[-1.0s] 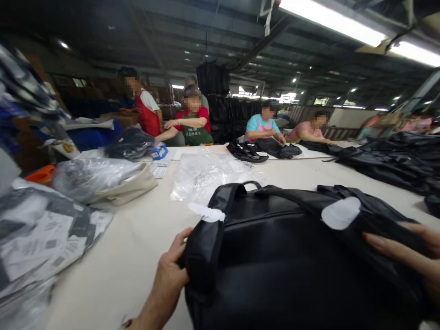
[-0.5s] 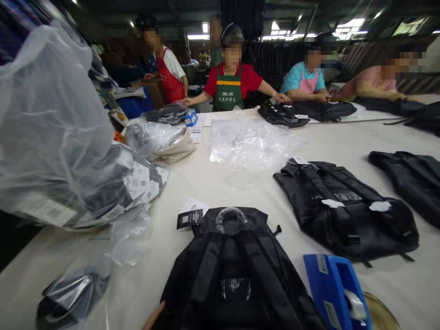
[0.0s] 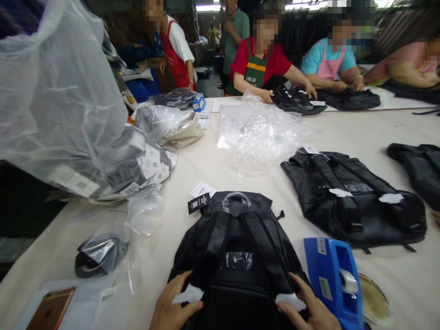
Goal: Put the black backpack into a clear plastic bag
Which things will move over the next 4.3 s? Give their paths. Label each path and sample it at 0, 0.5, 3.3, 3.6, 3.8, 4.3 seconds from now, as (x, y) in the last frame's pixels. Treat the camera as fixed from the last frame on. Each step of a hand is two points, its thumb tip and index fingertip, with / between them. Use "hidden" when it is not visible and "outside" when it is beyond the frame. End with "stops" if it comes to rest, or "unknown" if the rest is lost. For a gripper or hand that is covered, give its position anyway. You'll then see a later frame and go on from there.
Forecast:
black backpack: (239, 266) (239, 266) (241, 237) stops
clear plastic bag: hidden hidden (249, 220) (261, 219) (271, 217) (257, 223)
left hand: (196, 299)/(190, 272) (197, 293)/(186, 247) (234, 220)/(236, 221) (222, 215)/(223, 223) (220, 206)/(215, 210) (200, 176)/(206, 168)

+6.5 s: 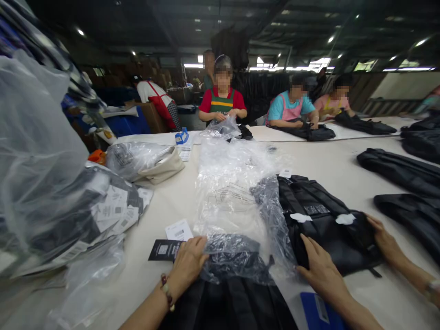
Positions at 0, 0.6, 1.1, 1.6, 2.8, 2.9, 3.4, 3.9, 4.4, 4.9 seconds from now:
clear plastic bag: (237, 225) (229, 214) (227, 213) (230, 213) (227, 218) stops
paper hang tags: (172, 242) (173, 250) (182, 237) (216, 280) (222, 275) (224, 272) (218, 279) (221, 288) (214, 291) (207, 308)
left hand: (205, 255)/(210, 241) (182, 217)/(182, 215) (179, 247)/(177, 224) outside (204, 283)/(207, 275) (205, 282)/(209, 273) (211, 278)/(206, 256) (207, 284)/(201, 277) (195, 285)/(197, 279) (194, 295)/(197, 289)

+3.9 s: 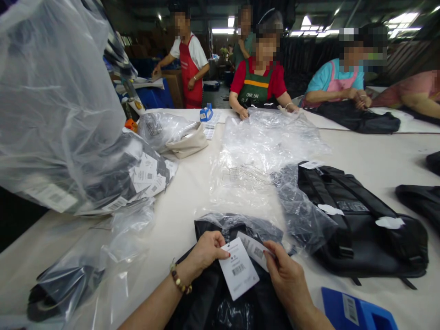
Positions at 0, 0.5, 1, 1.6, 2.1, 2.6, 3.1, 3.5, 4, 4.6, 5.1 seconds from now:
clear plastic bag: (258, 200) (258, 200) (258, 200) (258, 200) (258, 200) (258, 200) (258, 200) (258, 196) (250, 198) (240, 201) (239, 191)
paper hang tags: (244, 263) (237, 264) (232, 277) (231, 280) (233, 284) (230, 288) (233, 259) (235, 251) stops
left hand: (229, 256)/(223, 249) (219, 254)/(220, 249) (218, 263)/(220, 259) (217, 267)/(220, 263) (227, 265)/(230, 263) (224, 258)/(228, 264) (229, 242)/(231, 242) (221, 222)/(222, 216) (203, 202)/(207, 207) (187, 234)/(187, 219) (183, 198)/(180, 207)
right hand: (265, 253)/(261, 245) (267, 252)/(265, 250) (278, 277)/(267, 264) (277, 278)/(264, 271) (256, 312)/(243, 318) (246, 324)/outside (275, 263)/(266, 248) (285, 238)/(278, 233) (281, 241)/(280, 241) (302, 238)/(298, 224) (297, 214)/(295, 217)

